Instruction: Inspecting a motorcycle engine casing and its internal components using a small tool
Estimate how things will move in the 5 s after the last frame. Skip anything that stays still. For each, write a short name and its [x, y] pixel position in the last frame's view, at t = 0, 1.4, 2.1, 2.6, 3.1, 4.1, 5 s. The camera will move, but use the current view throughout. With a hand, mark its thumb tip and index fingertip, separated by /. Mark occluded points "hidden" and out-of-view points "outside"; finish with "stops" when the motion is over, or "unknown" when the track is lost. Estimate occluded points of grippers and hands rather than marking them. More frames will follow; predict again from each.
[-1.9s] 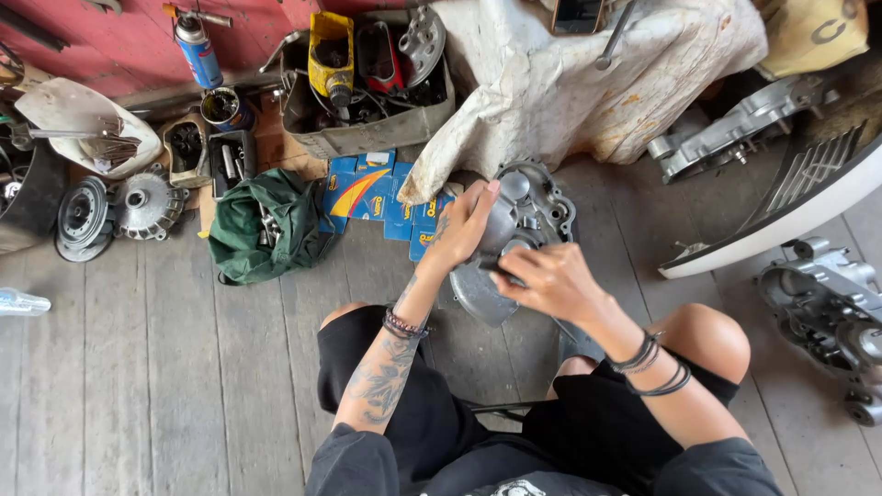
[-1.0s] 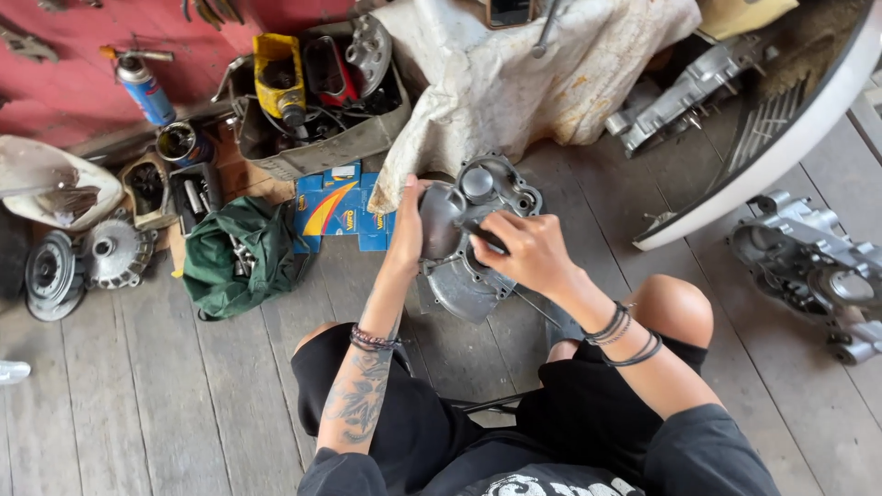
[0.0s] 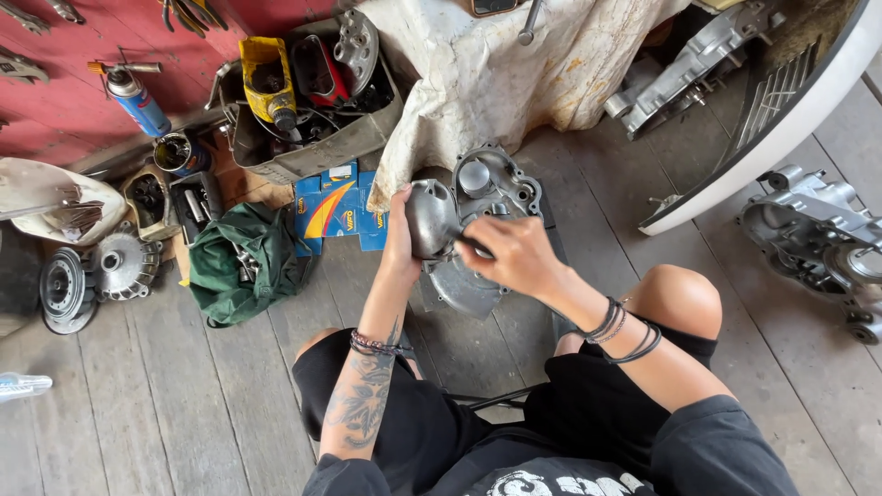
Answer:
small domed silver metal cover: [431, 218] [446, 206] [442, 203] [453, 198] [446, 214] [446, 220] [450, 224]
small dark-handled tool: [473, 245] [504, 218] [501, 227] [493, 244] [521, 223] [529, 218] [528, 226]
left hand: [414, 177]/[428, 191] [415, 175]/[419, 167] [398, 159]/[413, 169] [415, 182]/[419, 180] [467, 225]/[449, 177] [482, 243]/[456, 191] [484, 248]/[465, 198]
right hand: [463, 243]/[472, 246] [485, 218]/[494, 218] [483, 222]/[492, 224] [472, 238]/[481, 240] [498, 220]/[507, 222] [501, 215]/[502, 213] [497, 236]/[504, 234]

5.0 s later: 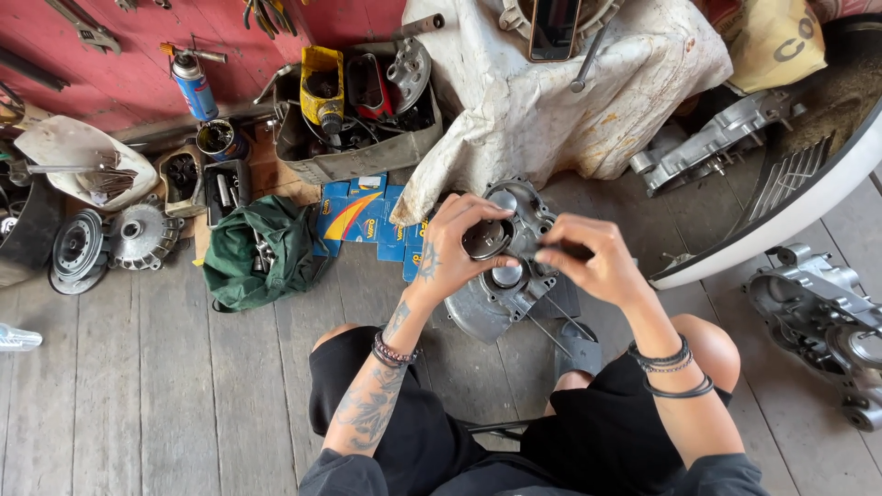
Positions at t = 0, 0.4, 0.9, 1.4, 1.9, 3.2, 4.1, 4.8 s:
small dark-handled tool: [566, 251] [562, 253] [564, 257] [566, 256] [578, 228] [547, 255] [534, 264] [543, 254]
left hand: [525, 263]/[515, 214] [524, 263]/[515, 216] [529, 269]/[521, 219] [527, 273]/[523, 225] [531, 270]/[521, 217] [475, 200]/[494, 196] [469, 196]/[491, 205] [488, 206]/[507, 212]
right hand: [535, 256]/[542, 255] [531, 257]/[539, 256] [533, 265]/[545, 263] [531, 271]/[542, 265] [552, 229]/[559, 222] [524, 257]/[528, 252] [518, 265]/[519, 260] [528, 257]/[532, 252]

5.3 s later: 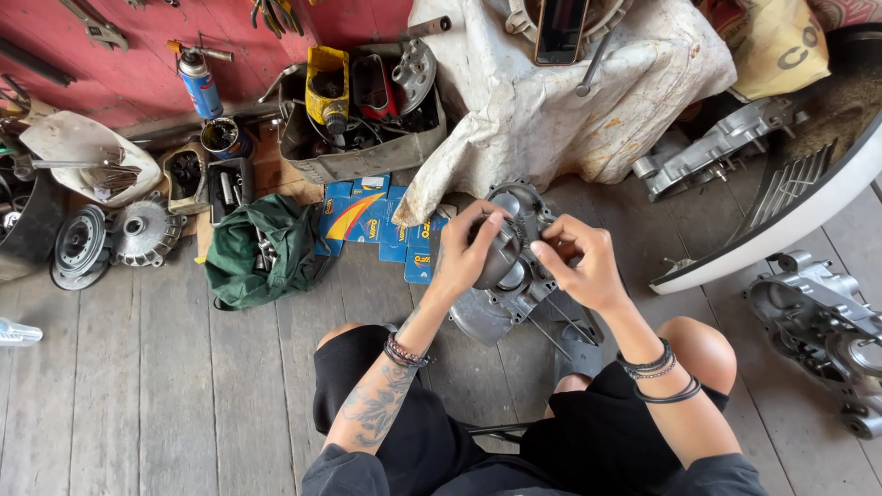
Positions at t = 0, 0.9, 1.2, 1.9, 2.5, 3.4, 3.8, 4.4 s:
small domed silver metal cover: [499, 252] [488, 230] [495, 238] [488, 233] [478, 232] [491, 248] [481, 253] [479, 248]
small dark-handled tool: [554, 248] [545, 258] [555, 258] [544, 253] [535, 251] [549, 264] [541, 260] [533, 274]
left hand: [497, 211]/[512, 214] [490, 213]/[492, 209] [496, 216]/[506, 211] [491, 214]/[496, 205] [481, 217]/[487, 203] [508, 237]/[508, 227] [493, 222]/[492, 233] [490, 207]/[495, 221]
right hand: [537, 245]/[541, 245] [521, 256]/[519, 251] [526, 261]/[527, 268] [518, 250]/[526, 258] [515, 249]/[521, 264] [524, 267]/[533, 266] [518, 257]/[528, 254] [508, 277]/[513, 274]

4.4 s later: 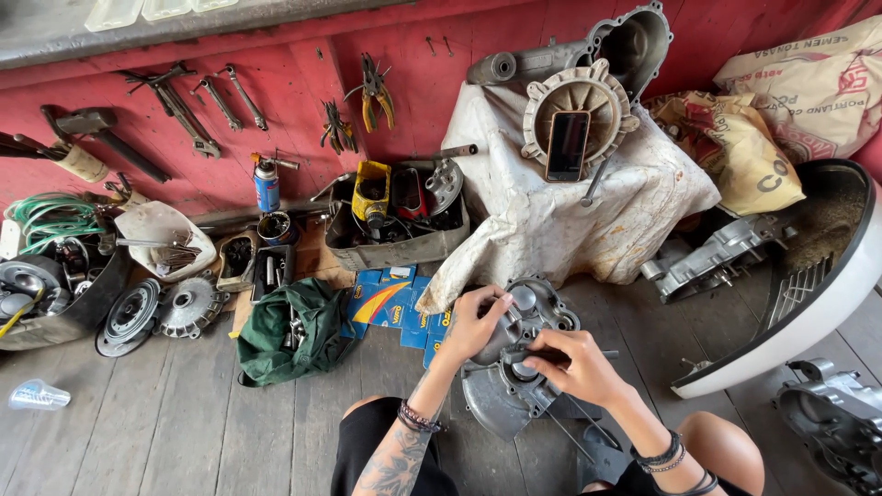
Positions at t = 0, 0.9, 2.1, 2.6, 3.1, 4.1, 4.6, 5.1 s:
small dark-handled tool: [549, 357] [541, 362] [558, 342] [556, 337] [550, 338] [543, 347] [552, 329] [537, 348]
left hand: [509, 294]/[513, 307] [492, 281]/[510, 294] [513, 299]/[516, 304] [508, 290]/[505, 288] [505, 294]/[500, 291] [501, 291]/[507, 294] [503, 288]/[506, 295] [492, 285]/[500, 289]
right hand: [526, 358]/[531, 355] [517, 370]/[527, 361] [534, 341]/[539, 340] [537, 335]/[540, 337] [530, 335]/[543, 341] [521, 350]/[531, 348] [535, 327]/[540, 332] [515, 349]/[523, 350]

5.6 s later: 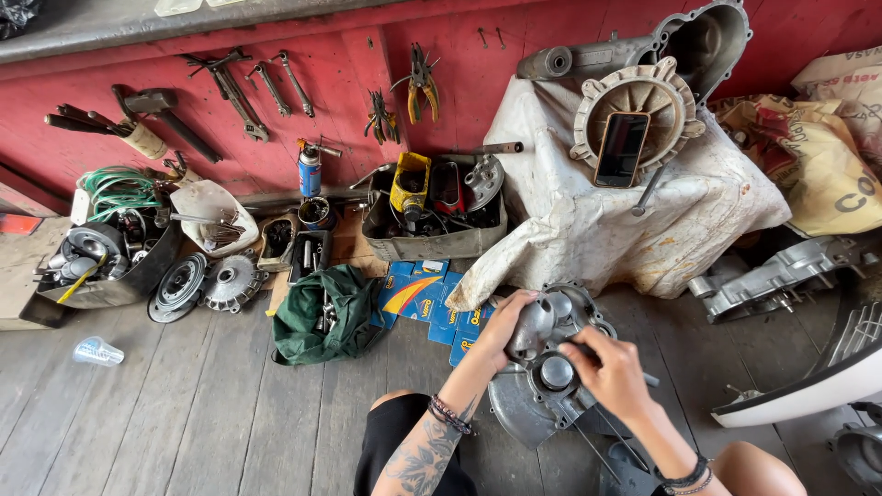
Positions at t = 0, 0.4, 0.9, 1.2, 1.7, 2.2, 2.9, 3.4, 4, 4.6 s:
right hand: [563, 349]/[569, 353] [570, 341]/[577, 347] [564, 343]/[574, 348] [563, 340]/[573, 345] [557, 349]/[573, 355] [561, 331]/[568, 341] [549, 341]/[558, 352] [562, 329]/[567, 337] [551, 348]/[564, 353] [565, 335]/[575, 344]

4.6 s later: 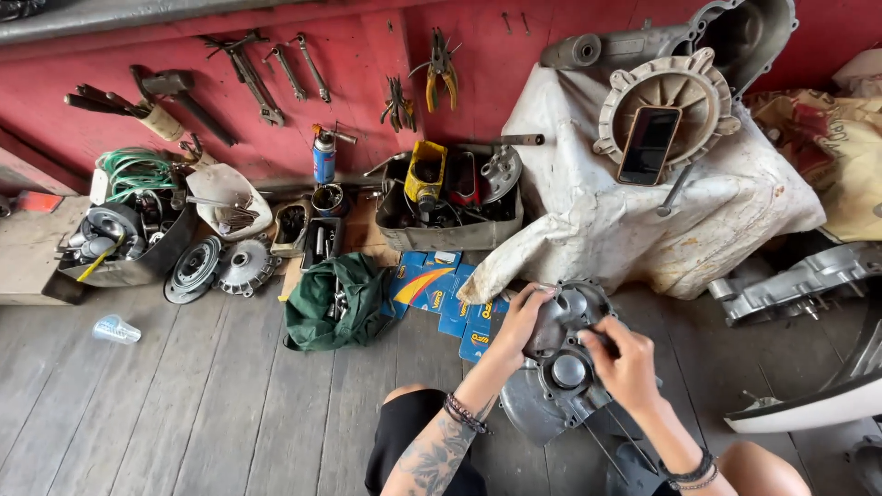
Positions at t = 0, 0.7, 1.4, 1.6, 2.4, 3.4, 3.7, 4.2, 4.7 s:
small dark-handled tool: [604, 342] [596, 345] [604, 340] [588, 356] [606, 344] [596, 353] [582, 364] [610, 344] [586, 367]
left hand: [551, 290]/[551, 298] [548, 289]/[552, 293] [551, 288]/[549, 294] [547, 288]/[548, 290] [555, 282]/[572, 284] [549, 278]/[570, 286] [535, 270]/[564, 285] [540, 272]/[578, 297] [531, 272]/[567, 292]
right hand: [582, 337]/[590, 346] [574, 338]/[579, 346] [582, 334]/[592, 342] [566, 351]/[578, 356] [585, 336]/[594, 344] [573, 348]/[585, 352] [563, 355]/[574, 360] [591, 337]/[601, 343] [565, 363]/[578, 365]

